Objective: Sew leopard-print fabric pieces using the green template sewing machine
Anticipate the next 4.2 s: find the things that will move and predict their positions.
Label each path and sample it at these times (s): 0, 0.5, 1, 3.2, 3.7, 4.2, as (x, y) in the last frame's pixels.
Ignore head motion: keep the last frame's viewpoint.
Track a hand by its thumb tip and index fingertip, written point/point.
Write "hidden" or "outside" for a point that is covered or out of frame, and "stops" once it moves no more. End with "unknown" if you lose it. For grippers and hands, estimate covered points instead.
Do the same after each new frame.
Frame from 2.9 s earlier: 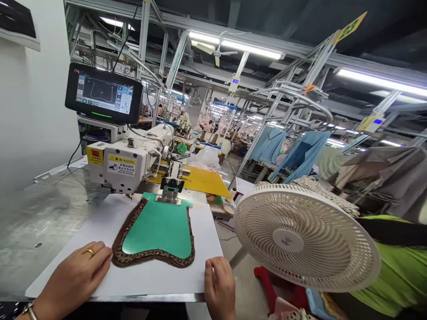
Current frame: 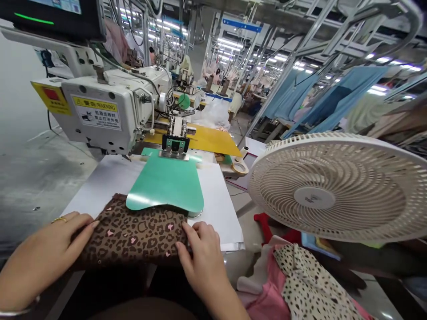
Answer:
brown leopard-print fabric piece: (137, 233) (133, 236) (141, 235) (144, 170) (143, 173) (165, 220)
left hand: (100, 222)/(98, 229) (83, 223)/(80, 233) (105, 233)/(119, 208) (141, 180)/(146, 175) (141, 177)/(146, 172) unknown
right hand: (182, 242)/(183, 224) (181, 235)/(180, 220) (180, 238)/(181, 220) (201, 183)/(195, 174) (202, 184)/(197, 175) (206, 185)/(202, 177)

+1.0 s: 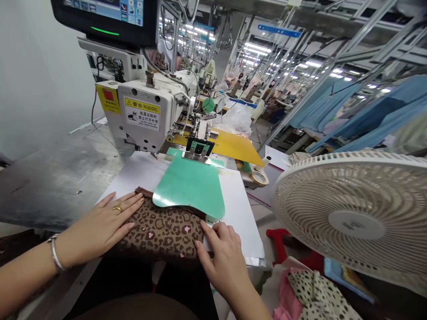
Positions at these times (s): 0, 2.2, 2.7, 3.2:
brown leopard-print fabric piece: (163, 231) (167, 168) (165, 170) (183, 220)
left hand: (132, 223)/(146, 201) (165, 177)/(168, 173) (165, 175)/(169, 170) unknown
right hand: (200, 241)/(201, 222) (220, 188)/(215, 178) (221, 189)/(216, 179) (226, 191)/(223, 182)

